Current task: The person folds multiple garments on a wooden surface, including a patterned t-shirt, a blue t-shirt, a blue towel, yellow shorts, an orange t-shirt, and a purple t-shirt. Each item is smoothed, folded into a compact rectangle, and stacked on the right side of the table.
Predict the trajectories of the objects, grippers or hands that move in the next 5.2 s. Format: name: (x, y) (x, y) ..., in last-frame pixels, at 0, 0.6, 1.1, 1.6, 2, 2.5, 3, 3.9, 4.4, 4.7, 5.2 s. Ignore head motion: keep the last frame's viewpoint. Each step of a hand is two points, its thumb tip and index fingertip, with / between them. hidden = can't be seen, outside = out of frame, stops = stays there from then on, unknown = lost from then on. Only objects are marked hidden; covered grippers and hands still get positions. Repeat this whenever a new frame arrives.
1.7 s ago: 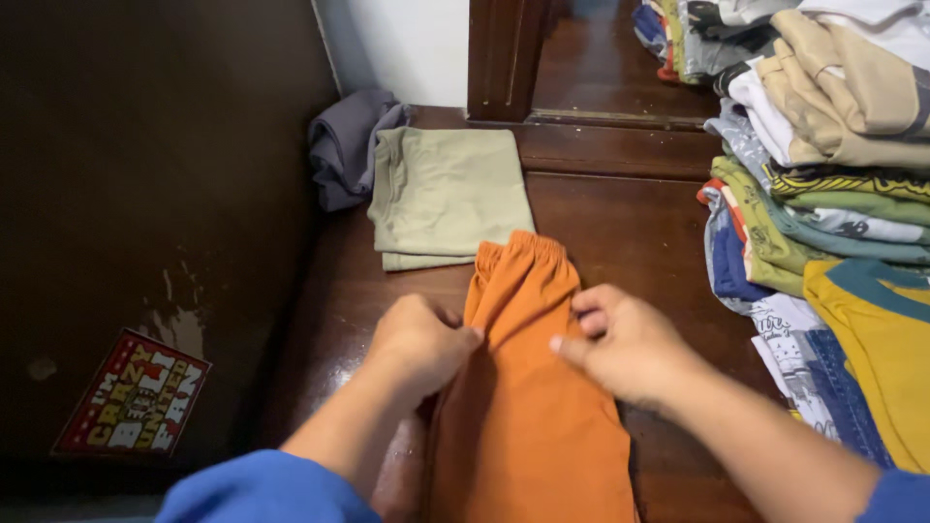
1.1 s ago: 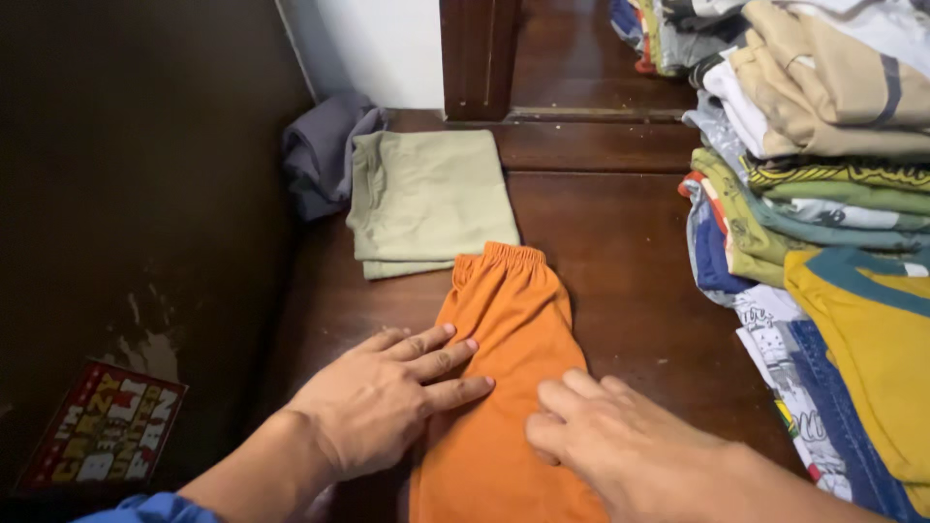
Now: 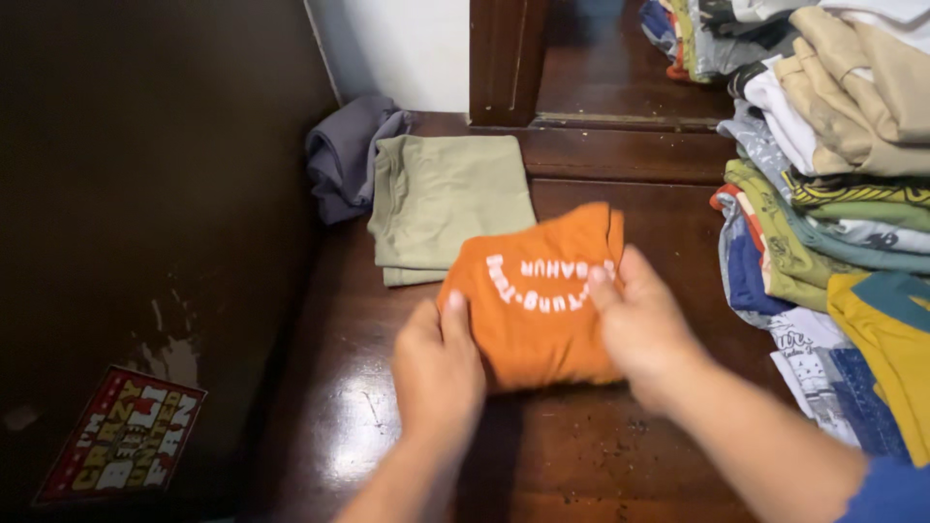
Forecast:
orange shorts with white lettering: (535, 302) (523, 340) (524, 349) (816, 313) (929, 408) outside outside (887, 353) stops
purple lion-print t-shirt: (346, 154) (346, 154) (346, 154) (346, 154) (346, 154) (346, 154) (346, 154) (346, 154) (334, 105) (368, 25) (528, 241)
left hand: (458, 294)/(463, 330) (462, 349)/(449, 365) (523, 347)/(533, 340) (806, 245)/(846, 273) outside outside outside (439, 225)/(409, 184) (346, 144)/(315, 109) (370, 99)/(367, 18) (480, 229)/(518, 209)
right hand: (590, 268)/(575, 259) (570, 314)/(601, 304) (560, 311)/(566, 330) outside outside outside outside (516, 292)/(508, 252) (451, 239)/(447, 201) (450, 166)/(470, 124) (514, 250)/(512, 232)

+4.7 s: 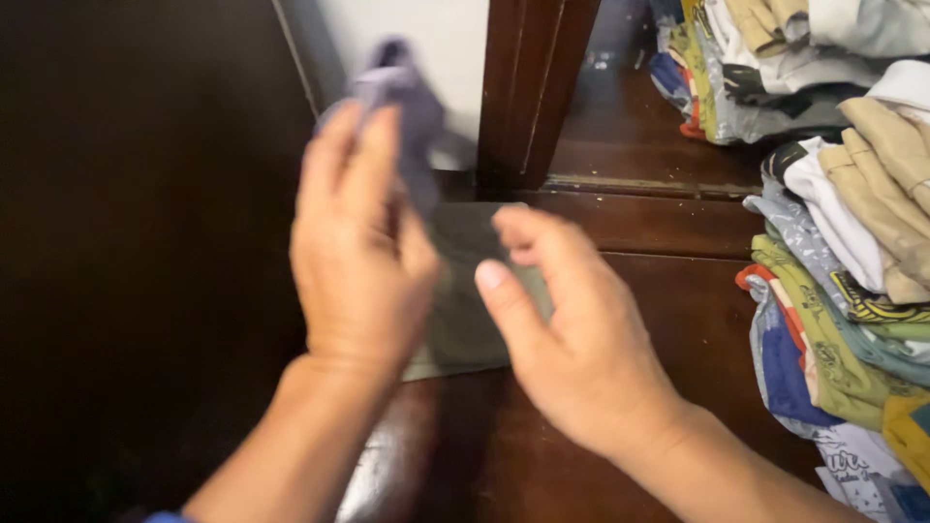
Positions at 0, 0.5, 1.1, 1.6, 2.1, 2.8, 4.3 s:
purple lion-print t-shirt: (392, 123) (573, 360) (541, 441) (550, 472) outside (556, 494) (536, 397)
left hand: (390, 193)/(389, 106) (528, 358)/(576, 337) (328, 474)/(364, 429) (458, 521)/(435, 428) outside/(435, 492) (427, 416)/(396, 344) (387, 431)/(398, 438)
right hand: (489, 276)/(508, 219) (568, 377)/(559, 342) (722, 422)/(710, 405) (589, 522)/(593, 460) (612, 475)/(641, 454) (682, 370)/(679, 344) (733, 424)/(733, 399)

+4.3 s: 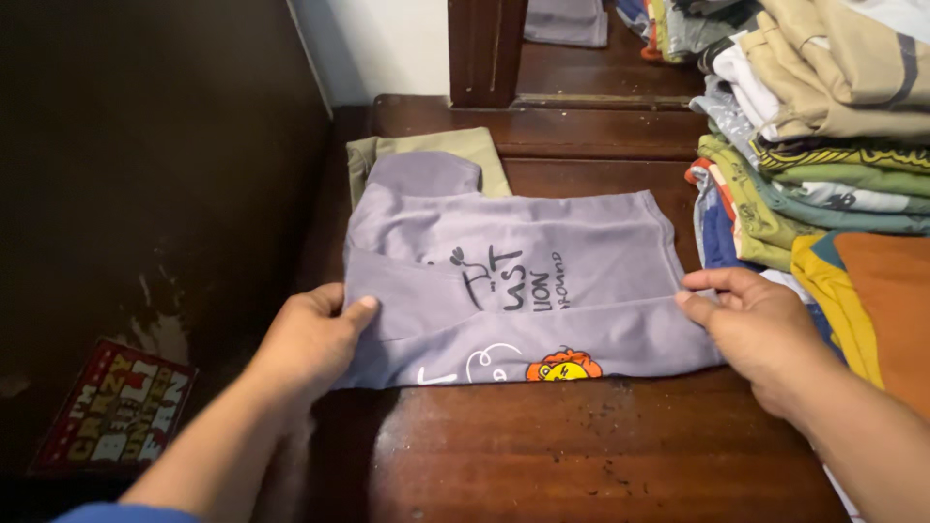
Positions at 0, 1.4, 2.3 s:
purple lion-print t-shirt: (511, 283) (501, 319) (513, 314)
left hand: (382, 292)/(393, 307) (384, 187)/(370, 189) (403, 210)/(384, 195)
right hand: (677, 297)/(679, 281) (601, 225)/(581, 198) (610, 244)/(606, 233)

